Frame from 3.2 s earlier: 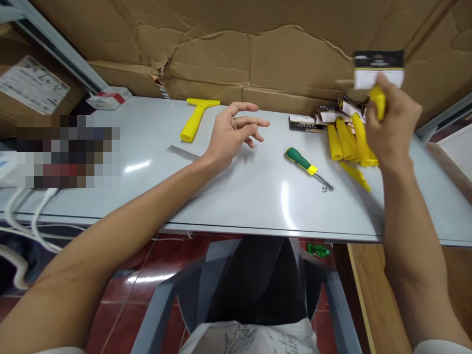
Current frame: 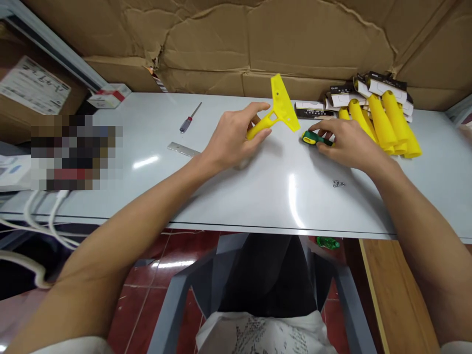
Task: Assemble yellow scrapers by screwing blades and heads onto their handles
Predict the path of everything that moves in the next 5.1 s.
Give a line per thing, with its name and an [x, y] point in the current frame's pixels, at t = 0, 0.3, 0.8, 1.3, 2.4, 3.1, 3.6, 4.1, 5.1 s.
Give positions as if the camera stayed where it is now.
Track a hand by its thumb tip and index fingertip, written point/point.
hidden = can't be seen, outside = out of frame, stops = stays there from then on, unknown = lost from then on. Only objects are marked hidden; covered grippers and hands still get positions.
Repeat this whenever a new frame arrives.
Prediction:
yellow T-shaped scraper handle: [260, 127] [266, 155] [263, 171] [263, 171] [263, 171] [263, 171] [263, 171] [261, 163] [259, 150]
flat metal blade: [184, 150] [184, 150] [184, 150] hidden [298, 129] [292, 138] [296, 145] [320, 115] [302, 140]
left hand: [273, 133]/[272, 112] [281, 152]/[283, 145] [233, 149]/[230, 142] [216, 148]/[212, 144] [292, 142]/[282, 142] [275, 159]/[277, 158] [284, 166]/[283, 166] [269, 163]/[284, 140] [273, 154]/[299, 135]
right hand: [319, 142]/[307, 132] [302, 149]/[287, 121] [303, 149]/[283, 150] [311, 148]/[288, 151] [297, 127]/[305, 133] [294, 136]/[295, 137] [287, 159]/[290, 145] [312, 120]/[321, 121] [287, 145]/[307, 139]

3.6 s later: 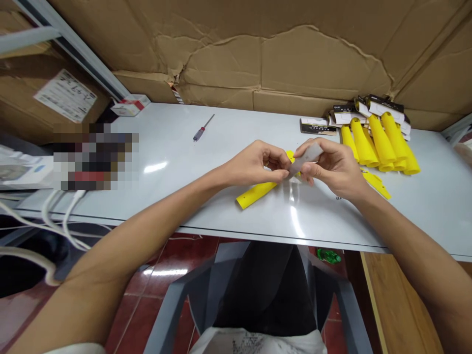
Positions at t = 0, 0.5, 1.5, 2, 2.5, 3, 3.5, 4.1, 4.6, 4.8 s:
yellow T-shaped scraper handle: [268, 185] [268, 172] [267, 161] [267, 160] [268, 159] [271, 161] [270, 160] [265, 153] [260, 147] [249, 147]
flat metal blade: [305, 159] [327, 136] [309, 155] [311, 155] [320, 155] [320, 155] [315, 155] [309, 148] [320, 134] [319, 133]
left hand: [291, 177]/[289, 177] [275, 173]/[289, 152] [279, 165]/[305, 149] [277, 165]/[302, 155] [278, 162]/[308, 152] [277, 161]/[312, 148] [277, 166]/[313, 148] [275, 158]/[307, 142] [274, 152]/[298, 132] [267, 147]/[285, 131]
right hand: [296, 171]/[297, 158] [318, 137]/[326, 138] [294, 158]/[312, 152] [295, 164]/[309, 154] [306, 160]/[315, 151] [311, 158]/[318, 152] [299, 160]/[316, 158] [296, 170]/[311, 148] [316, 144]/[320, 139] [314, 145]/[319, 140]

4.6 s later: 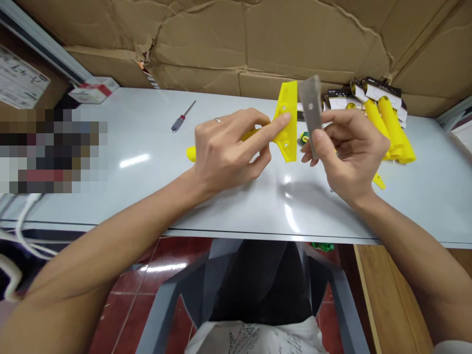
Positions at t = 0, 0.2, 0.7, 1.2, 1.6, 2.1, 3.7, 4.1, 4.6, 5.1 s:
yellow T-shaped scraper handle: [246, 137] [236, 138] [240, 143] [250, 151] [247, 150] [249, 146] [245, 160] [244, 160] [249, 154] [251, 155]
flat metal blade: [313, 116] [312, 115] [314, 136] [312, 144] [310, 148] [302, 138] [286, 160] [283, 160] [291, 147] [301, 152]
yellow scraper head plate: [378, 180] hidden hidden hidden hidden hidden [385, 120] [301, 153] [296, 148] [293, 150]
left hand: [263, 142]/[288, 118] [255, 137]/[275, 118] [258, 142]/[281, 127] [267, 152]/[299, 150] [266, 153]/[305, 146] [263, 147]/[299, 135] [281, 167]/[277, 161] [274, 167]/[277, 160] [272, 152]/[286, 145] [280, 156]/[283, 152]
right hand: [309, 130]/[314, 126] [306, 131]/[312, 126] [297, 151]/[315, 147] [295, 156]/[315, 159] [292, 157]/[315, 156] [290, 142]/[303, 143] [356, 119]/[374, 135] [294, 155]/[304, 141] [288, 158]/[301, 140] [285, 155]/[293, 148]

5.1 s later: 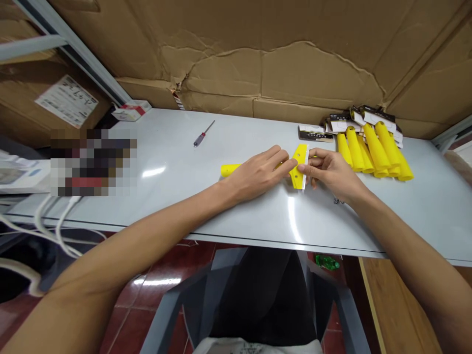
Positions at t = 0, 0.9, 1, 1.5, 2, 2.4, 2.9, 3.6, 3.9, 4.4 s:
yellow T-shaped scraper handle: [262, 169] [260, 170] [259, 170] [260, 171] [264, 172] [267, 177] [268, 176] [262, 171] [261, 170] [257, 171]
flat metal blade: [305, 168] [298, 168] [298, 169] [299, 169] [304, 173] [306, 180] [305, 178] [300, 169] [298, 166] [296, 167]
yellow scraper head plate: [299, 166] [291, 168] [291, 168] [292, 168] [297, 172] [300, 178] [299, 177] [294, 168] [293, 165] [290, 166]
left hand: [287, 171]/[290, 167] [290, 174]/[293, 156] [289, 174]/[293, 155] [287, 174]/[289, 162] [290, 180]/[290, 166] [292, 185]/[293, 171] [301, 184]/[290, 170] [302, 171]/[290, 167] [298, 168]/[290, 163] [296, 169]/[288, 163]
right hand: [292, 171]/[299, 164] [322, 188]/[326, 184] [335, 196]/[336, 191] [333, 191]/[326, 194] [302, 179]/[307, 177] [296, 173]/[302, 173] [303, 158]/[306, 175] [326, 192]/[329, 188] [344, 202]/[344, 201] [335, 195]/[336, 197]

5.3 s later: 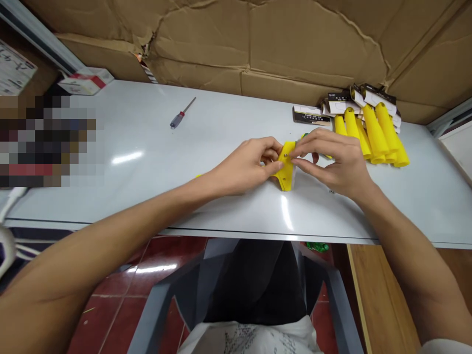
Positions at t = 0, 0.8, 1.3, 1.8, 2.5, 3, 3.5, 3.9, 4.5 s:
yellow T-shaped scraper handle: [247, 173] [251, 172] [251, 171] [251, 171] [252, 170] [254, 167] [254, 167] [255, 161] [253, 159]
yellow scraper head plate: [286, 165] [288, 167] [289, 163] [289, 164] [290, 163] [293, 161] [295, 160] [292, 157] [294, 155]
right hand: [294, 160]/[291, 164] [286, 159]/[290, 153] [294, 153]/[301, 137] [290, 158]/[287, 159] [283, 165]/[296, 135] [285, 166]/[296, 154] [292, 163]/[294, 155] [295, 161]/[293, 152] [286, 158]/[297, 149]

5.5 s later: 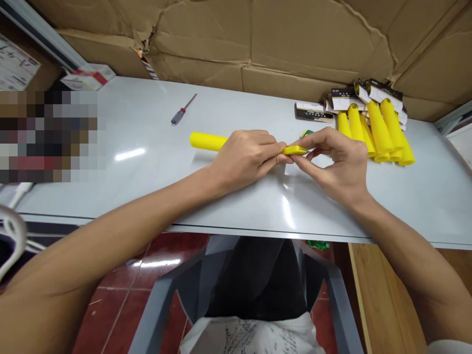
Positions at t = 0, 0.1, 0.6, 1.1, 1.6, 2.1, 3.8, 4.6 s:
yellow T-shaped scraper handle: [249, 147] [248, 147] [258, 152] [253, 137] [253, 143] stops
yellow scraper head plate: [295, 151] [293, 151] [296, 148] [290, 165] stops
green and yellow screwdriver: [311, 136] [311, 136] [311, 136] [324, 147] [337, 125] [333, 127] [331, 125] [329, 124]
left hand: [291, 156]/[279, 161] [291, 156]/[281, 160] [293, 152]/[284, 159] [288, 170]/[288, 160] stops
right hand: [287, 158]/[294, 152] [286, 159]/[293, 152] [302, 155]/[293, 141] [321, 146]/[311, 129] [337, 117]/[364, 77] [325, 122]/[356, 82] [335, 123]/[362, 64] [339, 133]/[364, 66]

